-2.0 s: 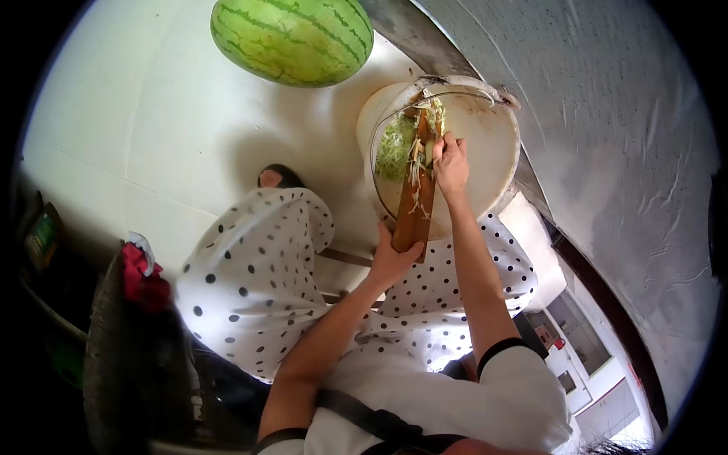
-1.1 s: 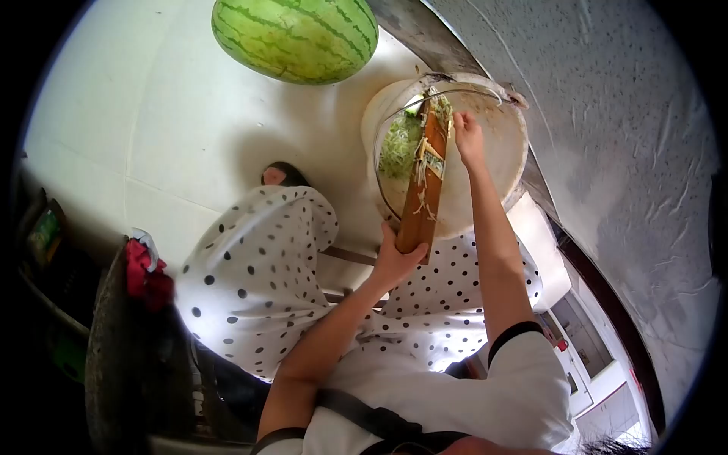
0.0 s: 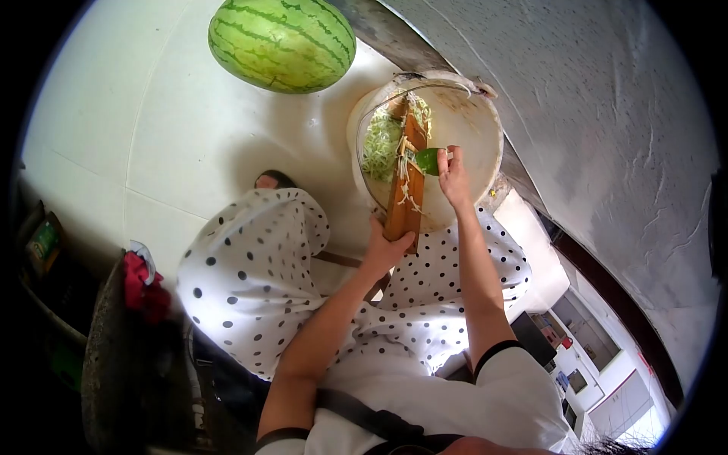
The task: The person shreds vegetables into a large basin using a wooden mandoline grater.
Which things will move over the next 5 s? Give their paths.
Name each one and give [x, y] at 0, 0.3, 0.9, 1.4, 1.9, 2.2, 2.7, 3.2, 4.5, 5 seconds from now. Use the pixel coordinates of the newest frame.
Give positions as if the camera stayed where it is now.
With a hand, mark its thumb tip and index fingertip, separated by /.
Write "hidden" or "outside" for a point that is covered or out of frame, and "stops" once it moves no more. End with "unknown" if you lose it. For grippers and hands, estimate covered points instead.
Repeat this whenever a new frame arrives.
green cucumber piece: [429, 160] [432, 163] [416, 151] [419, 164] [418, 154] [415, 147] [411, 143] [413, 163] [416, 164] [416, 148]
right hand: [441, 150]/[444, 151] [433, 162]/[444, 152] [425, 135]/[425, 136] [429, 151]/[429, 154] [431, 141]/[428, 144] [426, 129]/[425, 130] [421, 124]/[423, 122] [423, 151]/[422, 150] [426, 140]/[425, 145] [426, 129]/[424, 129]

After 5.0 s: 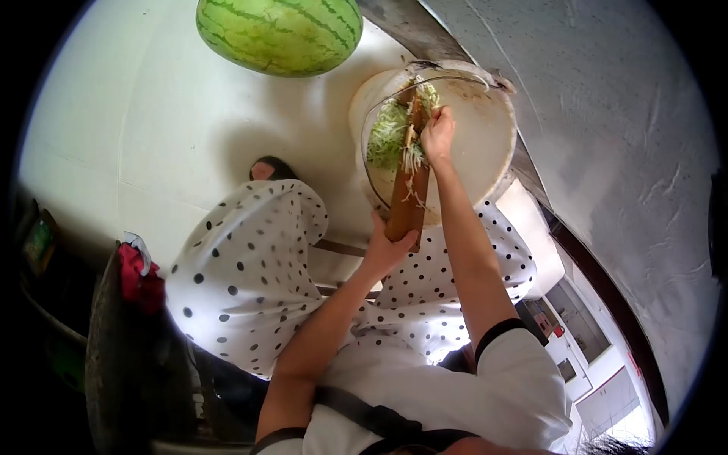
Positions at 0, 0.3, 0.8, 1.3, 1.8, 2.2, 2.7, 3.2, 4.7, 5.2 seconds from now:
wooden mandoline grater: [412, 172] [413, 171] [412, 170] [412, 171] [412, 169] [411, 169] [415, 167] [414, 166] [442, 190] [428, 186]
green cucumber piece: [423, 138] hidden hidden hidden hidden hidden [429, 156] [426, 172] hidden [453, 172]
left hand: [414, 234]/[379, 216] [413, 232]/[379, 213] [411, 234]/[377, 210] [414, 237]/[381, 217] [412, 228]/[372, 208] [410, 231]/[373, 210] [413, 227]/[380, 207] [412, 228]/[373, 210] [420, 252]/[421, 227] [405, 251]/[404, 224]
right hand: [434, 118]/[433, 117] [434, 112]/[434, 112] [438, 134]/[435, 128] [440, 129]/[439, 125] [436, 116]/[436, 115] [430, 104]/[435, 108] [443, 114]/[444, 121] [426, 160]/[435, 158] [371, 160]/[372, 143] [453, 158]/[448, 153]

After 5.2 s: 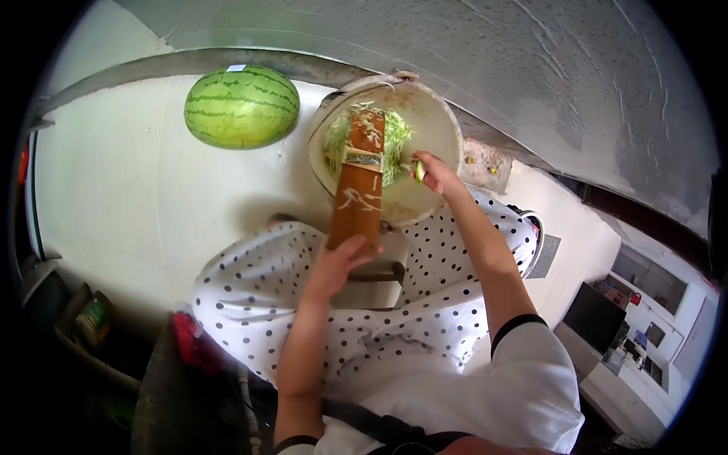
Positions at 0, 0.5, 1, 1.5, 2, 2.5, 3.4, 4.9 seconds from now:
wooden mandoline grater: [362, 180] [374, 193] [356, 188] [348, 185] stops
green cucumber piece: [419, 171] [434, 153] [397, 165] hidden hidden hidden hidden hidden
left hand: [359, 236]/[360, 219] [390, 250]/[385, 240] [371, 227]/[358, 224] [348, 214]/[349, 214] [352, 217]/[349, 215] stops
right hand: [412, 159]/[408, 157] [425, 155]/[431, 145] [398, 155]/[403, 159] [354, 142]/[356, 138] [366, 148]/[368, 146] [361, 130]/[363, 131] [370, 158]/[370, 159] [365, 149]/[375, 158]

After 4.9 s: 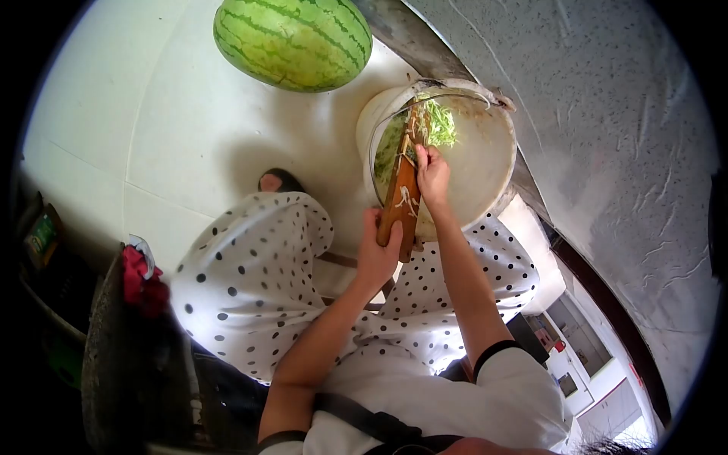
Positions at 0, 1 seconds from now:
wooden mandoline grater: [405, 183] [414, 197]
left hand: [398, 223]/[386, 216] [395, 231]/[366, 218]
right hand: [419, 146]/[423, 158] [485, 187]/[474, 174]

